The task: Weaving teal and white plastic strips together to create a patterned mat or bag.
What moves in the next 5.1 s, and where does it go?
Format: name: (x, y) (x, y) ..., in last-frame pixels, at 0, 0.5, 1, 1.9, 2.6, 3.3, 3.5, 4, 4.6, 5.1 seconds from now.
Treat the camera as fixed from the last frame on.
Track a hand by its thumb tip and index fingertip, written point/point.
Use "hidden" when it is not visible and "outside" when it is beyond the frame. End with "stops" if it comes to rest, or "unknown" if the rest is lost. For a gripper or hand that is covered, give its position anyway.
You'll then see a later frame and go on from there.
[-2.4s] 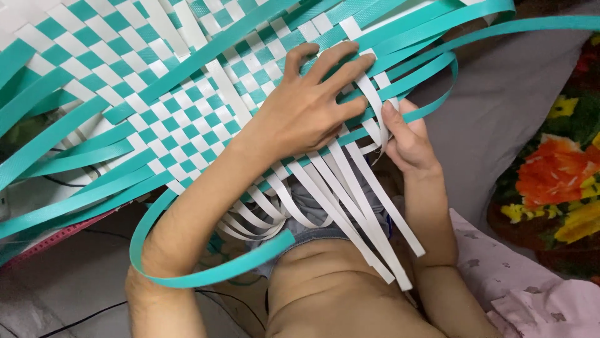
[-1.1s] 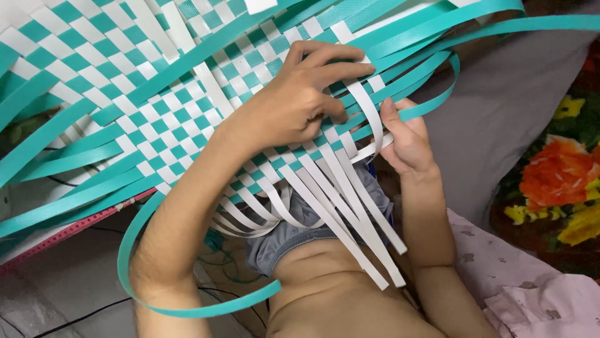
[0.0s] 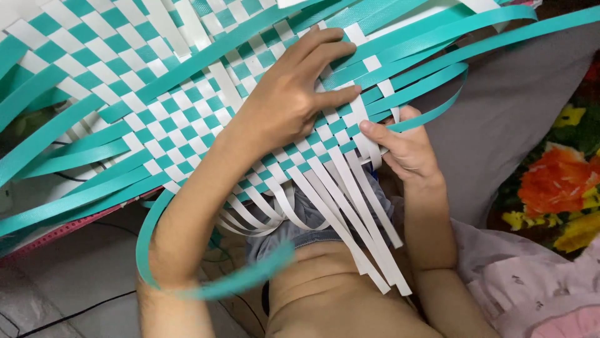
teal and white woven mat: (227, 94) (227, 94) (226, 93) (222, 86) (221, 82) (220, 79) (221, 79) (215, 76) stops
left hand: (336, 85)/(359, 86) (290, 71)/(324, 62) (320, 66)/(335, 59) (323, 61)/(317, 56) (322, 100)/(340, 81) (312, 65)/(337, 69) (343, 63)/(352, 71) (329, 64)/(355, 38) (329, 74)/(352, 41) (334, 76)/(353, 34)
right hand: (362, 123)/(372, 124) (364, 124)/(388, 133) (362, 122)/(386, 130) (367, 119)/(371, 93) (363, 120)/(361, 109) (357, 113)/(362, 93) (359, 111)/(361, 90) (422, 131)/(417, 134) (361, 79)/(359, 71) (346, 79)/(350, 74)

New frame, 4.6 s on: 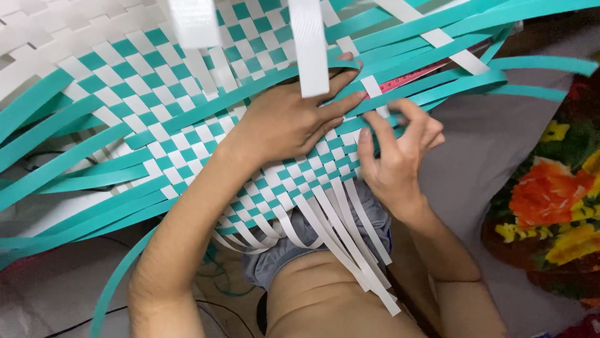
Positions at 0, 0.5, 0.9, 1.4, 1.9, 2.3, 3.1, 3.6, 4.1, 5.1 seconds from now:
left hand: (341, 119)/(362, 94) (344, 120)/(363, 89) (348, 121)/(363, 91) (350, 120)/(367, 83) (350, 126)/(377, 103) (336, 128)/(359, 119) (357, 110)/(347, 125) (345, 99)/(349, 116) (351, 99)/(364, 107) (366, 117)/(370, 110)
right hand: (367, 125)/(365, 117) (353, 122)/(356, 117) (362, 121)/(362, 119) (396, 166)/(380, 180) (372, 149)/(373, 130) (363, 143)/(366, 138) (371, 160)/(376, 156) (380, 175)/(382, 153) (390, 133)/(371, 123) (420, 237)/(438, 240)

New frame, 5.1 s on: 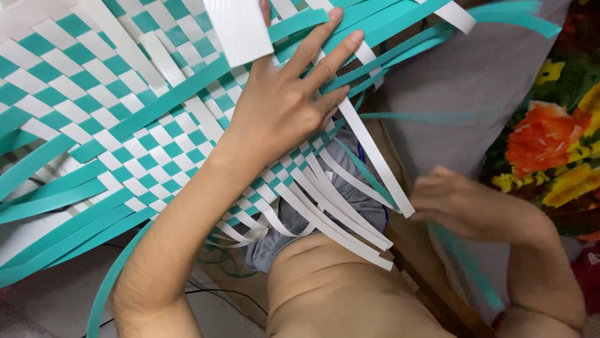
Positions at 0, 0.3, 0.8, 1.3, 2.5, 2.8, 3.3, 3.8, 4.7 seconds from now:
left hand: (344, 95)/(347, 87) (345, 117)/(346, 84) (335, 117)/(349, 83) (341, 102)/(348, 80) (337, 110)/(346, 82) (341, 104)/(331, 96) (335, 101)/(322, 101) (322, 99)/(329, 100) (326, 105)/(330, 95)
right hand: (412, 217)/(431, 218) (455, 152)/(470, 152) (390, 154)/(391, 163) (355, 112)/(359, 115) (362, 140)/(364, 129) (347, 133)/(345, 140) (342, 154)/(343, 168) (351, 151)/(349, 158) (346, 109)/(357, 99)

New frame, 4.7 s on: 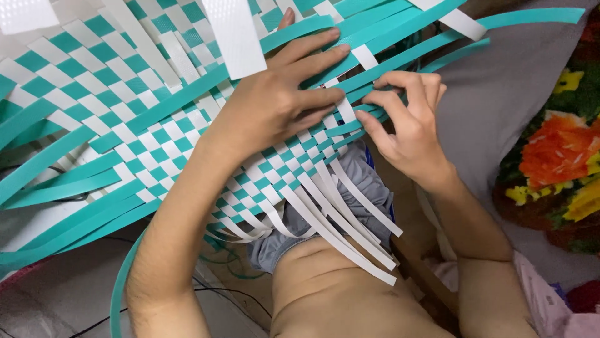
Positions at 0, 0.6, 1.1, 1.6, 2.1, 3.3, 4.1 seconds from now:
left hand: (335, 104)/(339, 95) (337, 100)/(341, 99) (335, 99)/(346, 88) (330, 100)/(342, 90) (336, 100)/(345, 85) (360, 136)/(362, 100) (360, 126)/(369, 96)
right hand: (355, 109)/(366, 100) (332, 134)/(358, 115) (353, 119)/(358, 109) (384, 112)/(371, 93) (374, 119)/(380, 112) (405, 115)/(379, 117) (526, 95)/(532, 87)

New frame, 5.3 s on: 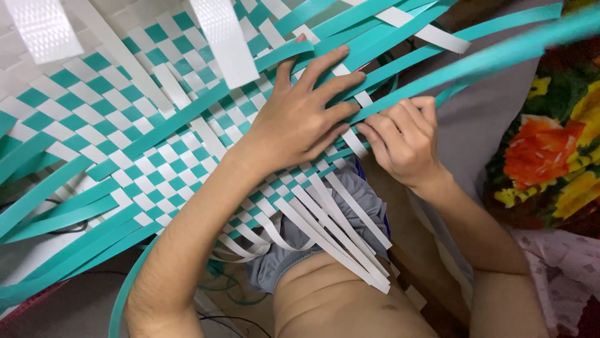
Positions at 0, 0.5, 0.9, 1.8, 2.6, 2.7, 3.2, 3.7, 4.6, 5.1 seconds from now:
left hand: (354, 125)/(353, 109) (353, 121)/(346, 114) (316, 109)/(355, 106) (348, 140)/(353, 121) (350, 126)/(345, 121) (350, 120)/(343, 119) (352, 135)/(350, 112) (359, 151)/(351, 136) (353, 120)/(345, 121) (340, 136)/(343, 127)
right hand: (359, 121)/(370, 124) (361, 119)/(369, 115) (363, 115)/(369, 115) (366, 110)/(362, 102) (371, 143)/(363, 137) (375, 129)/(366, 129) (361, 144)/(368, 142) (363, 149)/(367, 137) (454, 162)/(451, 162) (407, 139)/(422, 115)

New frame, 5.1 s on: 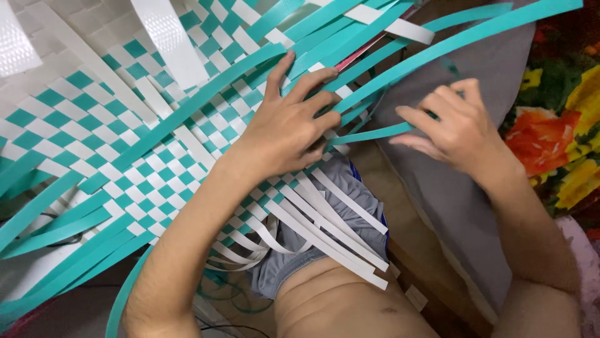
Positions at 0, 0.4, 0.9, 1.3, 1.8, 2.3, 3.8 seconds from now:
left hand: (323, 135)/(325, 127) (341, 147)/(331, 118) (340, 141)/(330, 121) (338, 130)/(329, 128) (329, 142)/(345, 140) (326, 143)/(336, 141) (318, 145)/(329, 131)
right hand: (393, 134)/(405, 109) (376, 119)/(390, 89) (347, 146)/(356, 135) (350, 139)/(358, 140) (352, 134)/(356, 137) (350, 131)/(353, 133) (352, 126)/(356, 130)

